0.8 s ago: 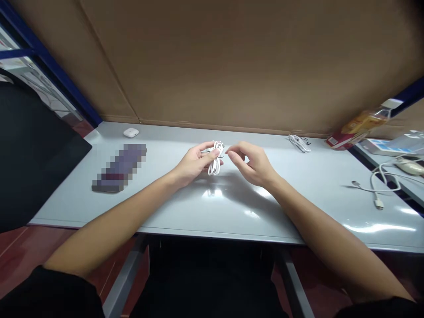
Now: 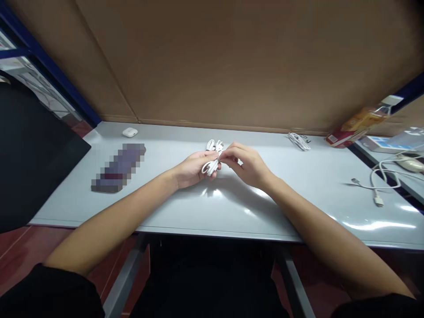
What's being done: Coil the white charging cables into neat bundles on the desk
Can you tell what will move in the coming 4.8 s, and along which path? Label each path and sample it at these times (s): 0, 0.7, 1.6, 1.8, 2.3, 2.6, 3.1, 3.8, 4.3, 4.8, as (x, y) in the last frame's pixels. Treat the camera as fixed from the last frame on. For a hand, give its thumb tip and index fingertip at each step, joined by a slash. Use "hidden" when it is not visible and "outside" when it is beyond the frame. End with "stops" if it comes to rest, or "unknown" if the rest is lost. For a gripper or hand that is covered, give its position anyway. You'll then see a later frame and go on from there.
coiled white charging cable: (213, 165) (217, 165) (220, 169) (219, 165) (202, 168) (210, 166) (215, 162) (209, 159) (217, 159) (225, 182)
black twist tie: hidden (219, 160) (222, 163) (221, 160) (218, 161) (217, 162) (217, 159) (226, 157) (230, 155) (242, 151)
left hand: (224, 155)/(224, 161) (225, 154)/(227, 159) (228, 159)/(226, 165) (224, 152)/(225, 150) (216, 168)/(214, 170) (220, 159)/(222, 163) (221, 152)/(225, 147) (222, 147)/(224, 157) (226, 161)/(230, 169) (215, 184)/(236, 172)
right hand: (224, 159)/(221, 163) (223, 163)/(225, 164) (224, 169)/(228, 167) (226, 162)/(226, 163) (223, 167)/(215, 174) (222, 164)/(220, 164) (220, 163)/(221, 167) (223, 161)/(227, 166) (237, 156)/(237, 160) unknown

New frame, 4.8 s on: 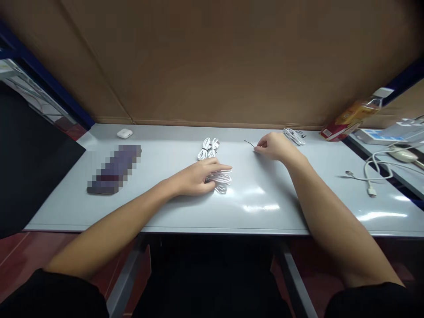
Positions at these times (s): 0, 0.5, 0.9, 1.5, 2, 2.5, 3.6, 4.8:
coiled white charging cable: (221, 179) (212, 177) (269, 177) (278, 173) stops
coiled white charging cable: (213, 148) (213, 148) (214, 149) (219, 154) (219, 156) (212, 169) (214, 153) (219, 176)
black twist tie: (238, 149) (250, 144) stops
black twist tie: (213, 149) (213, 149) (216, 152) (219, 155) (217, 158) (213, 163) (216, 155) (219, 154)
left hand: (212, 182)/(233, 169) (201, 158)/(201, 165) (213, 163)/(216, 157) (216, 166)/(214, 165) (217, 169)/(222, 161) (216, 151)/(216, 154) (218, 151)/(220, 162) (215, 170)/(203, 183)

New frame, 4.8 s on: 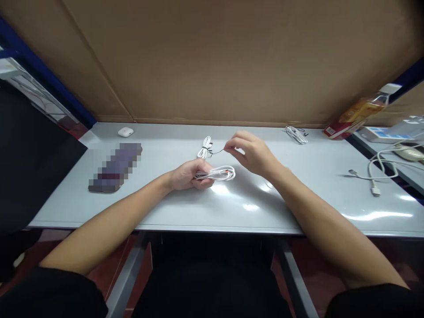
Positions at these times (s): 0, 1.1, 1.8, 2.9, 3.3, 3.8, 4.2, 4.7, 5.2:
coiled white charging cable: (217, 174) (233, 187) (256, 182) stops
coiled white charging cable: (205, 148) (206, 148) (216, 160) (212, 160) (213, 152) (209, 143) (208, 146) (210, 150) (222, 162)
black twist tie: (218, 152) (246, 144) (246, 144) hidden hidden hidden hidden hidden hidden
black twist tie: (205, 148) hidden (217, 160) (215, 156) (216, 151) (210, 145) (213, 152) (223, 147) (239, 141)
left hand: (214, 168)/(201, 181) (210, 160)/(206, 162) (217, 171)/(212, 165) (214, 151)/(216, 147) (217, 152)/(213, 164) (209, 145)/(210, 155) (209, 144)/(204, 158) (207, 145)/(196, 165) (223, 161)/(219, 173)
right hand: (230, 147)/(227, 152) (229, 173)/(225, 177) (227, 165)/(227, 170) (223, 155)/(221, 159) (225, 151)/(221, 156) (221, 152)/(219, 147) (218, 153)/(217, 156) (225, 147)/(223, 148) (250, 143)/(247, 144)

